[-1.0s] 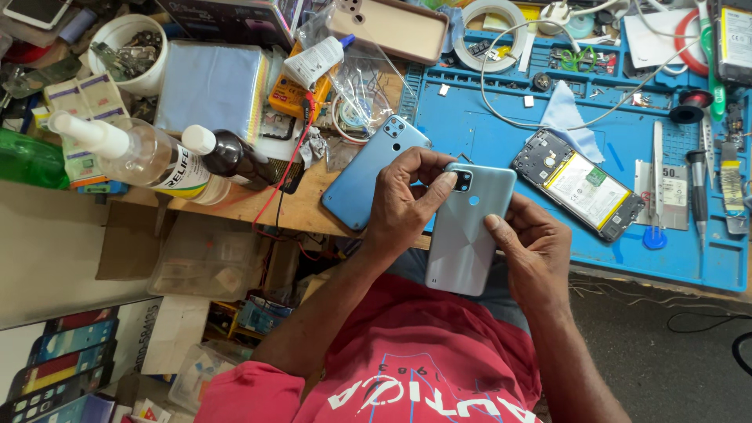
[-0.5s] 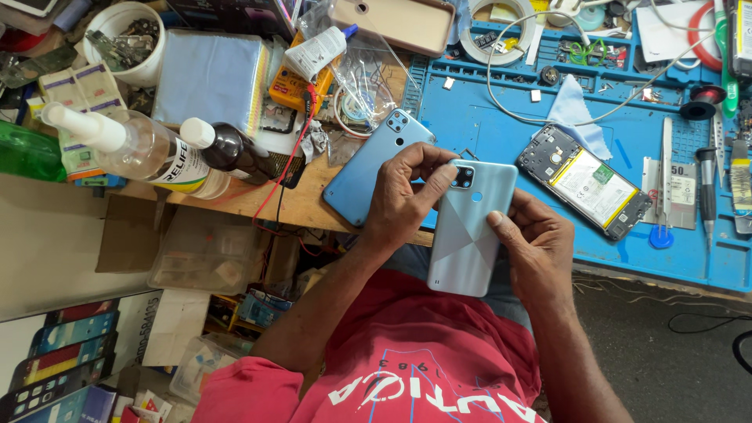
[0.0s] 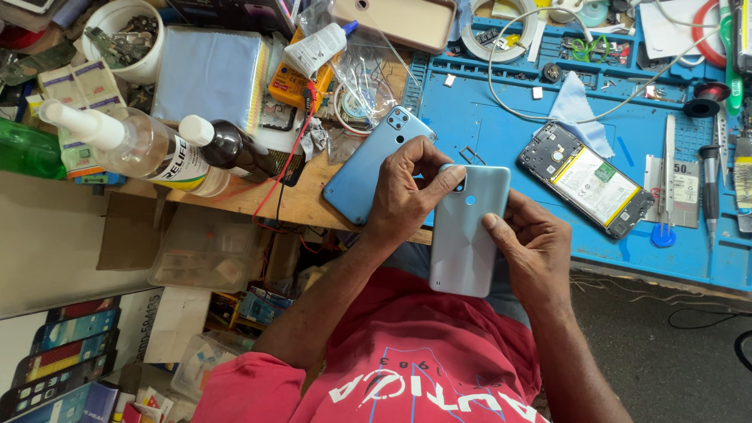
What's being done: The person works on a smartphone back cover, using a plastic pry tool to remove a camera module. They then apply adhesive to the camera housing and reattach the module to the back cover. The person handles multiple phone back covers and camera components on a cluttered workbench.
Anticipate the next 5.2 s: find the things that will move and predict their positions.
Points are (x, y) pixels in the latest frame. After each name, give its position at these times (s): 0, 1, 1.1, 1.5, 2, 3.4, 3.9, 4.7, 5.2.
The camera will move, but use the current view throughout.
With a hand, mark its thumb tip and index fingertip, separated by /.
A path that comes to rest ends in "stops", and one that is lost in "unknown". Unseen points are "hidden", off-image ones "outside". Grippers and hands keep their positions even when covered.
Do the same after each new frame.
silver-blue phone back cover with dark inner side: (469, 230) (440, 232) (441, 231) (439, 234) (442, 238) (443, 241) (439, 243) (445, 243) (446, 243)
long metal tweezers: (670, 172) (670, 172) (668, 165) (634, 178) (575, 200) (560, 208) (535, 221) (552, 215) (551, 208)
left hand: (459, 170)/(449, 174) (391, 175)/(473, 181) (392, 174)/(474, 180) (392, 168)/(474, 184) (401, 175)/(477, 185) (405, 175)/(475, 188) (407, 175)/(471, 187) (408, 179)/(476, 193) (410, 178)/(479, 193)
right hand: (488, 221)/(494, 189) (675, 191)/(697, 174) (674, 192)/(693, 175) (706, 180)/(719, 167) (518, 198)/(536, 185) (507, 202)/(529, 196) (498, 207)/(514, 205) (511, 206)/(531, 202) (515, 201)/(536, 197)

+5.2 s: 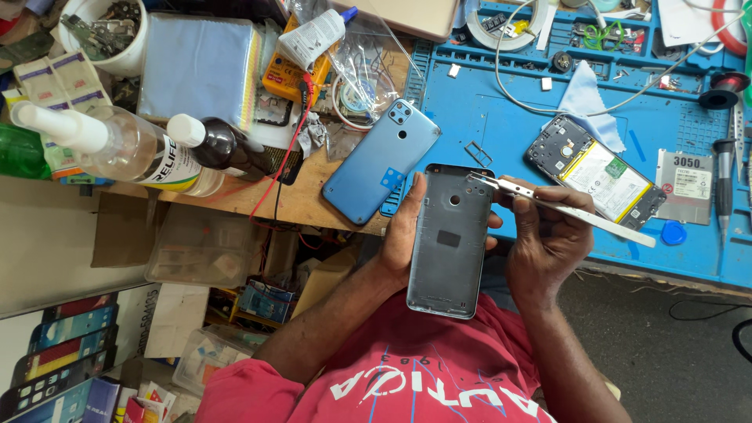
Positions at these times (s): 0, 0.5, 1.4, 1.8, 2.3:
silver-blue phone back cover with dark inner side: (450, 241) (451, 244) (437, 226) (443, 228) (426, 207)
long metal tweezers: (563, 209) (567, 198) (552, 179) (550, 181) (627, 202)
left hand: (413, 173)/(484, 188) (415, 172)/(472, 169) (391, 160)/(452, 152) (403, 160)/(460, 150) (387, 149)/(447, 152)
right hand: (522, 198)/(543, 193) (525, 189)/(543, 183) (522, 178)/(544, 169) (521, 181)/(543, 171) (609, 190)/(583, 204)

